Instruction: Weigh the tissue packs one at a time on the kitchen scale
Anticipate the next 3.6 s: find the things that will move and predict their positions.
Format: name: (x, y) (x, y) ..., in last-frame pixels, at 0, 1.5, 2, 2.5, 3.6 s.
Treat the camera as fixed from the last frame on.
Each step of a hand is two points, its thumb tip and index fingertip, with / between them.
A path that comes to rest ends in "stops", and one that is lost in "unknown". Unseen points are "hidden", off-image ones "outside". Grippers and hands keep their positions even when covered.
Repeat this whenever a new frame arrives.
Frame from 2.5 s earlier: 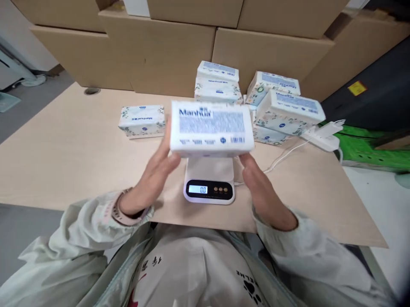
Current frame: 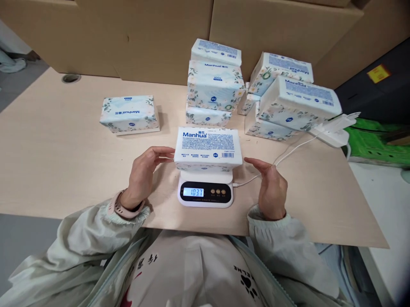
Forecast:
white floral Manhua tissue pack: (208, 149) (137, 53) (153, 89) stops
white floral Manhua tissue pack: (130, 115) (130, 115) (130, 115) (204, 139) (215, 153)
left hand: (155, 149)/(172, 150) (119, 53)/(133, 55) unknown

